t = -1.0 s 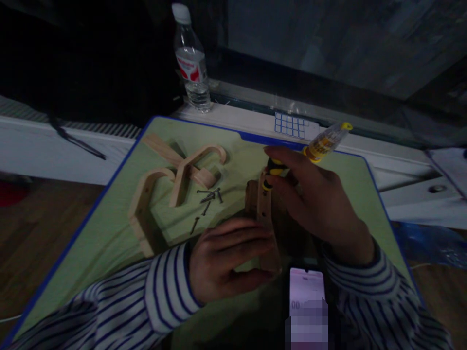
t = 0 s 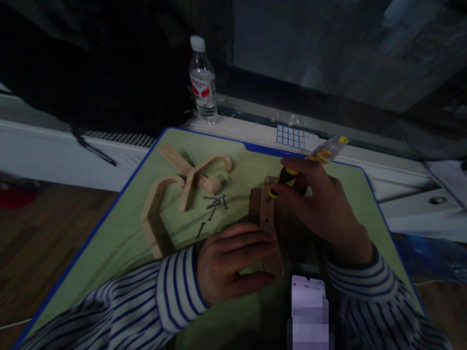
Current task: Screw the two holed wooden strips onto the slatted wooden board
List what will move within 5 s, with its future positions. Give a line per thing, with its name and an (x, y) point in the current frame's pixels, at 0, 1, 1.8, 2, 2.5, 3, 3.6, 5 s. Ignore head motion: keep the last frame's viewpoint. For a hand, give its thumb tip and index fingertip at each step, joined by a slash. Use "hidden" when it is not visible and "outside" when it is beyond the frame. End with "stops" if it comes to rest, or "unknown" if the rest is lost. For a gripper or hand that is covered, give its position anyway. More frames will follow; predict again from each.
right hand: (277, 191)/(278, 167) (279, 188)/(286, 162) (276, 190)/(283, 165) (280, 193)/(281, 167) (276, 192)/(281, 168) (281, 190)/(283, 178) (286, 192)/(286, 180) (290, 192)/(280, 177)

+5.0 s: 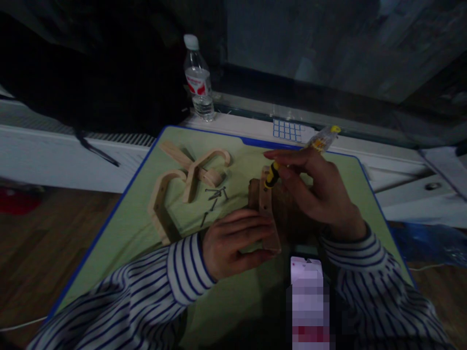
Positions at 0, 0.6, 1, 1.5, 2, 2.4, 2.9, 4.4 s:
right hand: (283, 176)/(273, 163) (276, 173)/(278, 161) (277, 176)/(273, 165) (278, 175)/(280, 164) (273, 177)/(276, 162) (275, 179)/(270, 165) (280, 174)/(283, 163) (277, 175)/(272, 159)

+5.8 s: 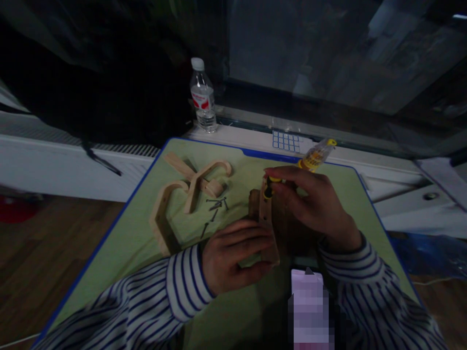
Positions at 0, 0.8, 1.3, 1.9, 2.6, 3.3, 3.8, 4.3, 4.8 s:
yellow and black screwdriver: (270, 187) (271, 186) (276, 183) (278, 183) (279, 181) (327, 165) (372, 231) (349, 246) (342, 241)
left hand: (270, 266)/(277, 245) (269, 265)/(277, 244) (271, 265)/(278, 244) (270, 265)/(279, 244) (270, 265)/(279, 244) (271, 263)/(279, 246) (251, 235)/(261, 225) (192, 229)/(193, 218) (191, 254)/(195, 246)
right hand: (276, 190)/(266, 176) (277, 190)/(267, 177) (276, 189)/(275, 177) (276, 186)/(278, 176) (276, 183)/(281, 175) (346, 168)/(369, 147) (376, 248)/(385, 237) (349, 260)/(352, 248) (343, 261)/(342, 247)

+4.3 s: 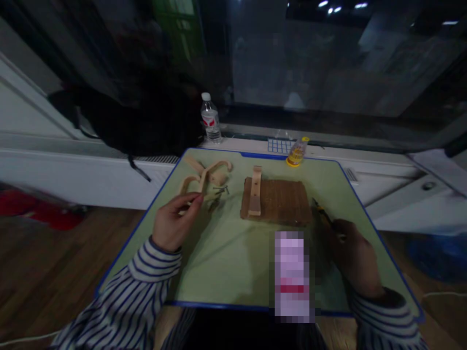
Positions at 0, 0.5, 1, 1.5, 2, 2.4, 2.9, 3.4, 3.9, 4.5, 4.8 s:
yellow and black screwdriver: (328, 221) (324, 218) (324, 221) hidden hidden hidden hidden (318, 213) stops
dark metal screw: (218, 198) (218, 198) (225, 195) (233, 191) (244, 185) (262, 182) (269, 175) (260, 187) (255, 193) stops
left hand: (201, 200)/(202, 197) (201, 220)/(204, 219) (221, 200)/(216, 202) (217, 198)/(220, 201) (248, 190)/(250, 178) (263, 182)/(261, 184) (238, 186)/(241, 188) (252, 224)/(251, 201) stops
right hand: (328, 231)/(333, 224) (325, 234)/(327, 225) (319, 235)/(320, 220) (293, 228)/(291, 214) (281, 213)/(275, 202) (265, 193)/(261, 183) (273, 179)/(268, 174) (265, 189)/(263, 184) (263, 197)/(257, 195) (261, 202)/(253, 197) (261, 203)/(253, 199)

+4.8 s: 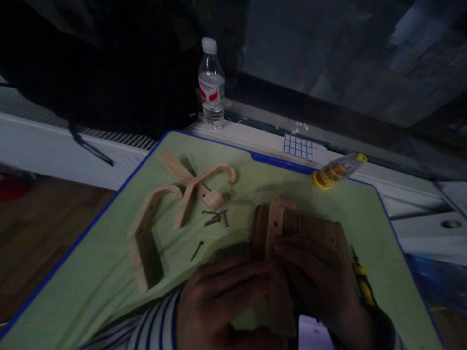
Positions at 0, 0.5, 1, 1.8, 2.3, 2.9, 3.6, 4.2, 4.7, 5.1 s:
yellow and black screwdriver: (363, 281) (363, 281) (363, 281) (363, 272) (422, 288) (381, 245) (316, 231) (319, 231) (321, 227) (319, 223)
left hand: (285, 341)/(280, 286) outside/(276, 279) (251, 254)/(259, 237) (259, 263)/(262, 240) (260, 255)/(260, 231) (262, 243)/(267, 221) (263, 251)/(268, 225) (261, 232)/(264, 225) (301, 246)/(293, 224) (298, 243)/(294, 233)
right hand: (285, 263)/(274, 255) (291, 262)/(283, 244) (391, 297)/(385, 275) (371, 293)/(367, 279) (424, 298)/(424, 276) (396, 256)/(399, 209) (318, 238)/(317, 202) (318, 243)/(316, 206) (316, 245)/(317, 205) (311, 240)/(314, 200)

